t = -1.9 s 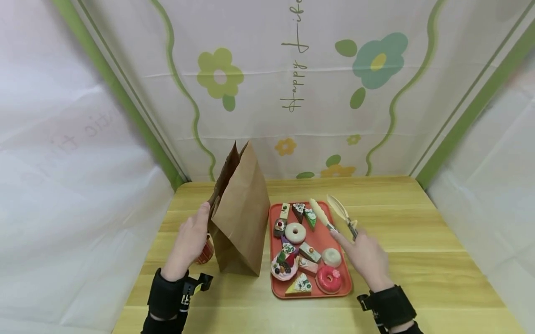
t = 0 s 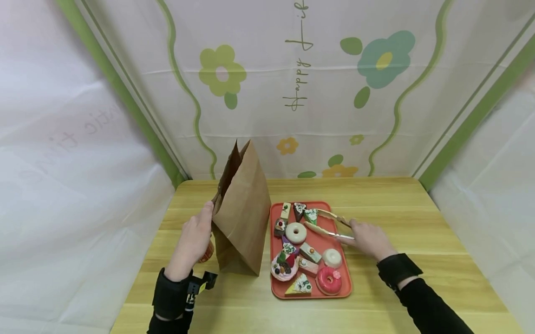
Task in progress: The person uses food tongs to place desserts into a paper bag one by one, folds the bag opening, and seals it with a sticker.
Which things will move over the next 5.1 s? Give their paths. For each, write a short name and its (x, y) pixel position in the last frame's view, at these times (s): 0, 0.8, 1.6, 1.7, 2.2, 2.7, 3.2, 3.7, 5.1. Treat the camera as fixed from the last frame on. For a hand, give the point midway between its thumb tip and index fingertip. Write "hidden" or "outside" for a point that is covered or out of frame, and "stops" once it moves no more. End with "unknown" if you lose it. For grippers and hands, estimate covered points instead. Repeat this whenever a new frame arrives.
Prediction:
cream food tongs: (331, 225) (337, 225) (336, 228) (336, 227) (333, 221) (326, 214) (291, 184) (243, 173) (271, 176)
green triangular cake slice: (311, 216) (317, 213) (320, 208) (320, 205) (316, 198) (309, 192) (272, 162) (213, 154) (245, 193)
left hand: (210, 205) (211, 208) (208, 220) (209, 219) (210, 212) (207, 221) (208, 219) (200, 207) (195, 208)
right hand: (347, 239) (352, 241) (347, 247) (347, 245) (343, 240) (337, 237) (307, 208) (265, 195) (290, 198)

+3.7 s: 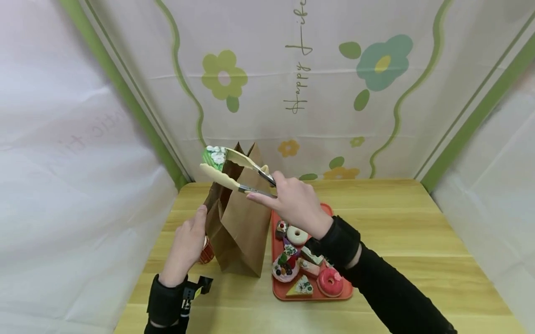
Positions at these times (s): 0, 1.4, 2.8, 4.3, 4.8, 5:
cream food tongs: (243, 174) (271, 178) (337, 219) (331, 260) stops
green triangular cake slice: (215, 157) (245, 194) hidden hidden hidden hidden
left hand: (202, 208) (197, 209) (212, 219) (211, 209) (213, 219) (212, 220)
right hand: (265, 197) (290, 200) (346, 239) (346, 278) stops

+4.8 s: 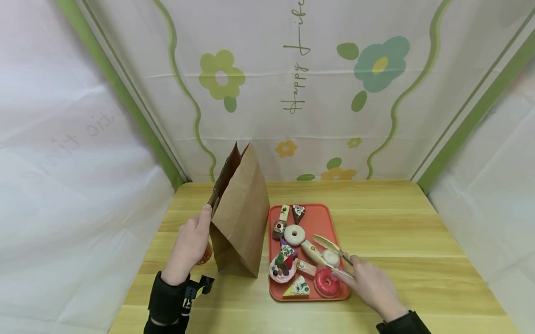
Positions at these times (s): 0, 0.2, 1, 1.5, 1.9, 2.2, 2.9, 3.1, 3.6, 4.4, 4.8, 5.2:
cream food tongs: (329, 258) (329, 261) (327, 254) (328, 241) (327, 234) (328, 228) (330, 216) (329, 211) (306, 177) (248, 168) (257, 171) (264, 171)
rectangular white and green cake with orange topping: (311, 250) (311, 249) (312, 245) (312, 227) (312, 219) (314, 213) (316, 201) (315, 195) (289, 159) (231, 156) (240, 163) hidden
left hand: (209, 218) (208, 220) (208, 221) (207, 208) (207, 208) (209, 210) (208, 207) (208, 208) (207, 222) (196, 220) (197, 211) (206, 192)
right hand: (342, 272) (342, 274) (339, 271) (339, 257) (340, 255) (341, 249) (342, 239) (342, 233) (320, 201) (264, 187) (270, 186) (280, 191)

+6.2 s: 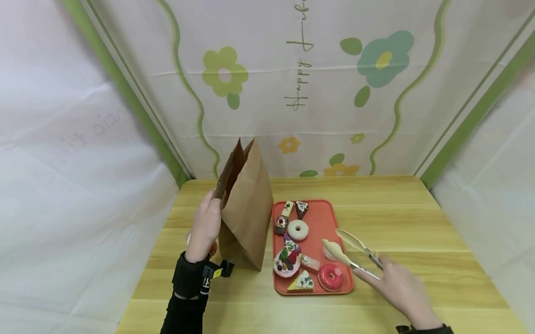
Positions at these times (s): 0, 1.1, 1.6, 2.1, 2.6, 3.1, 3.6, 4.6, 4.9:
cream food tongs: (354, 254) (353, 256) (348, 257) (347, 255) (351, 244) (345, 240) (341, 228) (330, 180) (317, 169)
small round white dessert: (333, 250) (333, 250) (330, 249) (330, 246) (331, 232) (325, 226) (322, 214) (310, 166) (294, 155)
right hand: (370, 271) (367, 271) (361, 278) (360, 274) (362, 261) (355, 256) (352, 245) (348, 205) (334, 190)

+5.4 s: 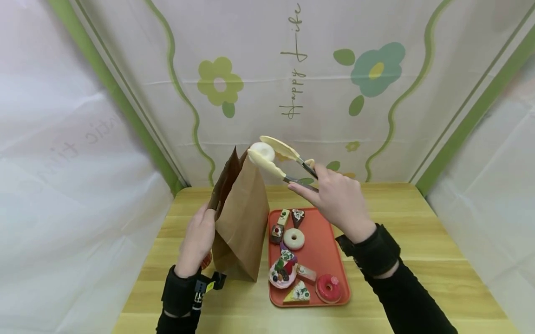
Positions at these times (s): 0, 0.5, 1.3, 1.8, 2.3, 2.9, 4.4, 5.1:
cream food tongs: (286, 164) (241, 175) (252, 178) (252, 179) (251, 180) (316, 222) (354, 286) (354, 283)
small round white dessert: (262, 153) (219, 170) (238, 176) (239, 176) hidden hidden hidden hidden
pink frosted donut: (329, 288) (329, 288) (329, 288) (329, 288) (329, 288) (329, 288) (329, 288) (334, 277)
right hand: (301, 179) (260, 195) (267, 198) (265, 198) (270, 202) (324, 245) (369, 297) (368, 291)

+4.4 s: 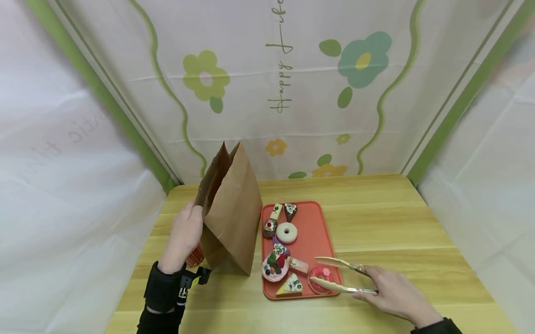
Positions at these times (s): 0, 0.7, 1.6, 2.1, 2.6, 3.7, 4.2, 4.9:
cream food tongs: (344, 276) (345, 274) (343, 269) (341, 258) (338, 249) (325, 216) (289, 176) (230, 172)
pink frosted donut: (323, 277) (324, 269) (324, 260) (323, 248) (322, 239) (307, 204) (270, 164) (209, 158)
right hand: (359, 287) (359, 281) (358, 280) (357, 271) (353, 261) (339, 238) (305, 196) (248, 187)

